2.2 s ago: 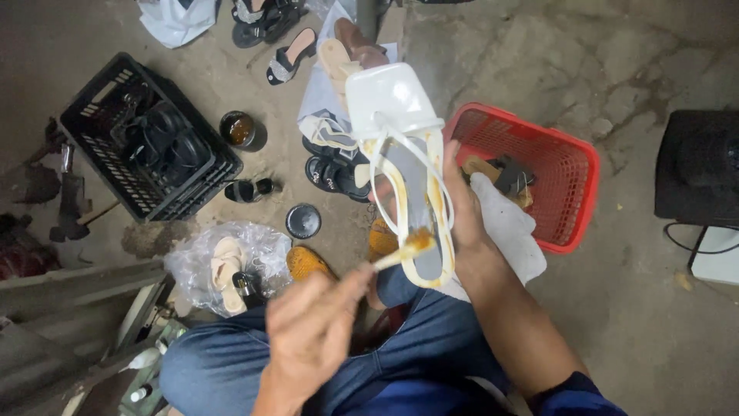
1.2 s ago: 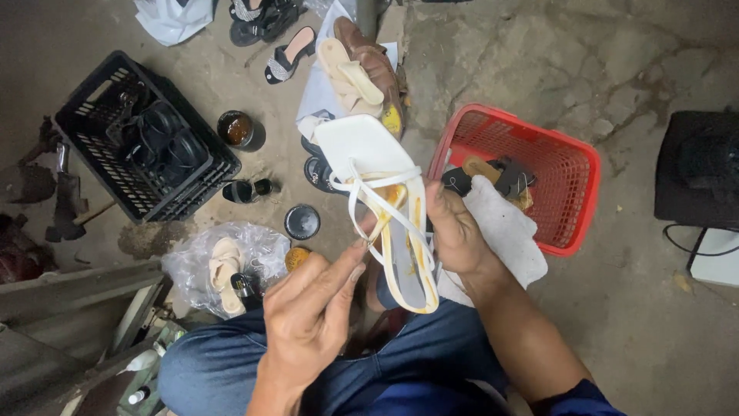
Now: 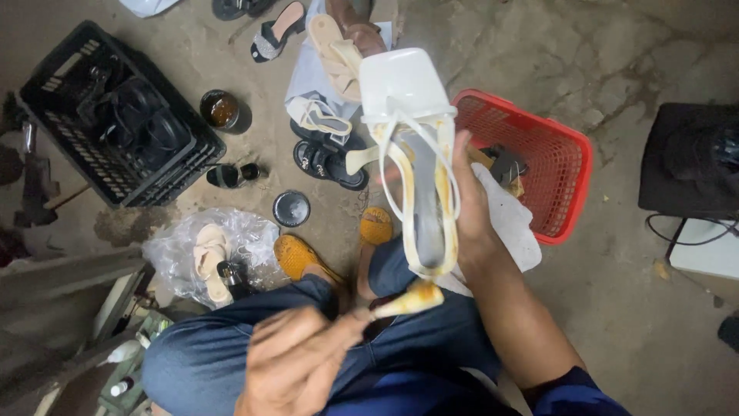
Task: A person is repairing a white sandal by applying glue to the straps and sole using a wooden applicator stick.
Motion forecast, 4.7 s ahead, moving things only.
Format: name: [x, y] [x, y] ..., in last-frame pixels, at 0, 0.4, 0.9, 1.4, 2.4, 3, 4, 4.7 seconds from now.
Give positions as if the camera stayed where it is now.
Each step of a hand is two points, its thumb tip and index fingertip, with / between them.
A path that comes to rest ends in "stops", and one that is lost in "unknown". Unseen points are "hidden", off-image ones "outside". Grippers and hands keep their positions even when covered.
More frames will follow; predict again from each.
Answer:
white strappy square-toe sandal: [416, 162] [440, 145] [453, 138] [464, 165] [461, 172] [450, 171] [417, 187] [414, 179]
glue applicator stick: [406, 304] [405, 280] [421, 297] [409, 274] [423, 222] [415, 201] [453, 206] [425, 226]
left hand: [356, 328]/[367, 310] [355, 312]/[372, 293] [368, 319]/[381, 302] [367, 313]/[378, 296] [401, 287]/[408, 253] [407, 251]/[404, 219] [414, 262]/[427, 233] [395, 277]/[407, 252]
right hand: [464, 135]/[393, 159] [488, 130]/[408, 145] [504, 133]/[418, 149] [522, 177]/[416, 199] [516, 191]/[454, 150] [501, 197]/[465, 143] [462, 185]/[421, 185] [460, 155]/[412, 156]

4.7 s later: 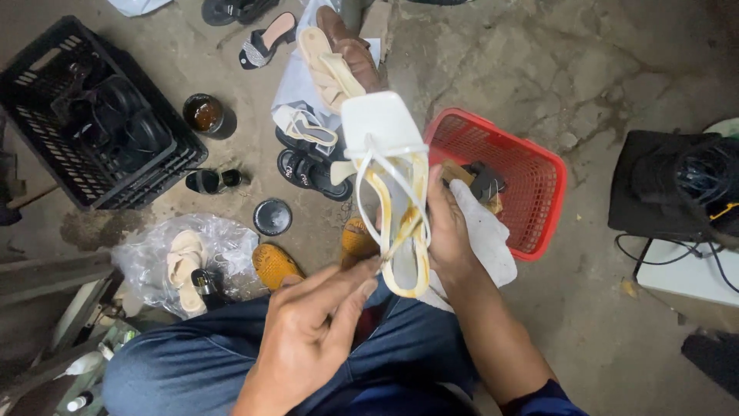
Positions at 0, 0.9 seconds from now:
white strappy square-toe sandal: [391, 191] [392, 175]
glue applicator stick: [400, 237] [368, 319]
left hand: [369, 287]/[381, 263] [330, 349]/[337, 328]
right hand: [436, 169]/[390, 168] [448, 153]/[382, 192]

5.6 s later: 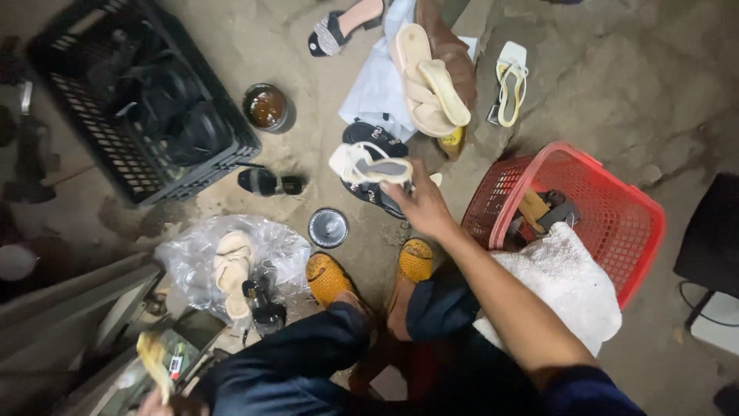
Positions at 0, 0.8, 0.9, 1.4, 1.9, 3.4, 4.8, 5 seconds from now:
white strappy square-toe sandal: [369, 166] outside outside [556, 379] [525, 341] [557, 357] [577, 284] [601, 280]
glue applicator stick: [156, 367] [472, 294] [482, 296] outside outside outside outside outside
left hand: [175, 399]/[189, 378] [436, 340]/[449, 315] [451, 337]/[460, 315] outside outside outside outside outside
right hand: [384, 185]/[399, 165] [489, 384]/[392, 410] [483, 396]/outside [629, 380]/[483, 379] [592, 364]/[534, 376] [629, 359]/[542, 297] [639, 291]/[565, 258] [665, 286]/[576, 254]

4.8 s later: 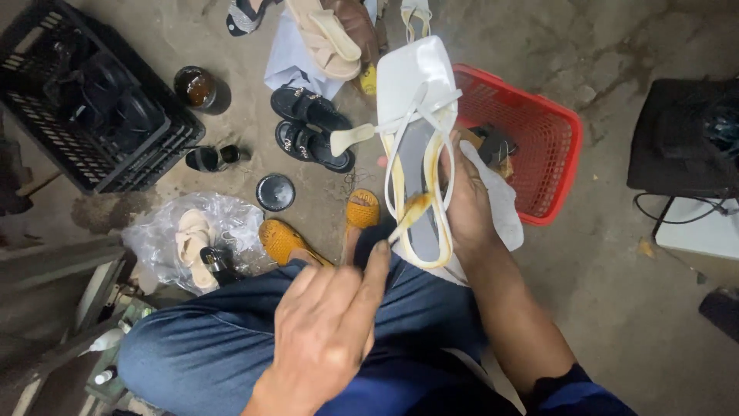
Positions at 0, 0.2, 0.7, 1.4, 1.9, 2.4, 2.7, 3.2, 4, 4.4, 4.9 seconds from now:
white strappy square-toe sandal: [420, 150] [430, 136] [427, 118] [417, 99] [440, 88] [452, 85] [435, 113] [446, 105] [423, 149] [412, 154] [409, 153]
glue applicator stick: [406, 221] [428, 248] [431, 257] [408, 222] [407, 227] [409, 244] [390, 212] [392, 230] [385, 186] [374, 176] [388, 184]
left hand: [365, 284]/[382, 243] [379, 311]/[406, 273] [377, 312]/[401, 281] [366, 281]/[380, 249] [363, 280]/[376, 251] [369, 279]/[380, 265] [354, 270]/[359, 245] [357, 294]/[369, 256] [354, 260]/[365, 215] [343, 246]/[355, 205] [360, 245]/[370, 213]
right hand: [453, 133]/[418, 136] [465, 121]/[415, 124] [462, 109]/[399, 116] [469, 80]/[399, 83] [483, 71]/[410, 70] [493, 77]/[420, 63] [468, 118]/[412, 115] [471, 108]/[409, 102] [458, 151]/[407, 132] [447, 156]/[396, 146] [441, 152]/[403, 135]

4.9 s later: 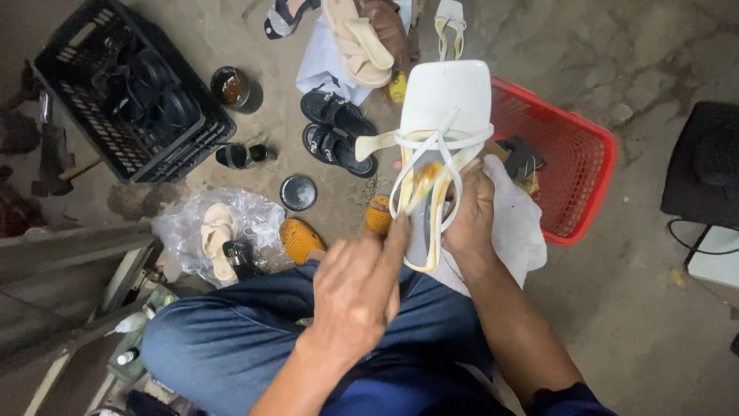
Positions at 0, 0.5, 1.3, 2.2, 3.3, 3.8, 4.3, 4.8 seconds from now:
white strappy square-toe sandal: [439, 162] [447, 157] [429, 179] [453, 174] [487, 174] [527, 147] [492, 156] [454, 170]
glue applicator stick: [419, 192] [415, 247] [441, 203] [412, 189] [428, 206] [440, 255] [454, 248] [441, 176]
left hand: [386, 250]/[398, 220] [383, 296]/[389, 273] [411, 260]/[430, 220] [412, 241]/[408, 208] [420, 261]/[424, 230] [423, 302]/[431, 274] [413, 302]/[429, 272] [409, 238]/[420, 195]
right hand: [471, 163]/[434, 143] [475, 151]/[422, 156] [470, 188]/[427, 188] [474, 199]/[436, 185] [510, 198]/[490, 161] [535, 176]/[518, 151] [516, 178]/[491, 163] [488, 179]/[458, 169]

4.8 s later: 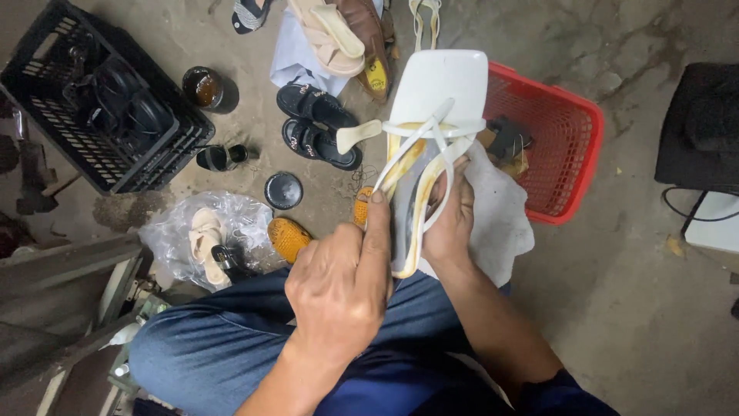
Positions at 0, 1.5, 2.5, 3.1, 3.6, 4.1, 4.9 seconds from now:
white strappy square-toe sandal: [427, 159] [433, 130] [424, 171] [416, 172] [451, 160] [415, 201] [392, 216]
glue applicator stick: [396, 172] [411, 234] [404, 191] [419, 199] [386, 270] [382, 222] [395, 228]
left hand: [367, 241]/[377, 194] [373, 286]/[386, 257] [382, 255]/[387, 222] [383, 255]/[394, 222] [345, 323]/[361, 291] [342, 271]/[355, 243] [357, 252]/[377, 242]
right hand: [462, 166]/[432, 158] [465, 122]/[427, 150] [457, 171]/[433, 200] [450, 170]/[428, 178] [455, 158]/[439, 161] [438, 187]/[417, 190] [411, 203]/[391, 215]

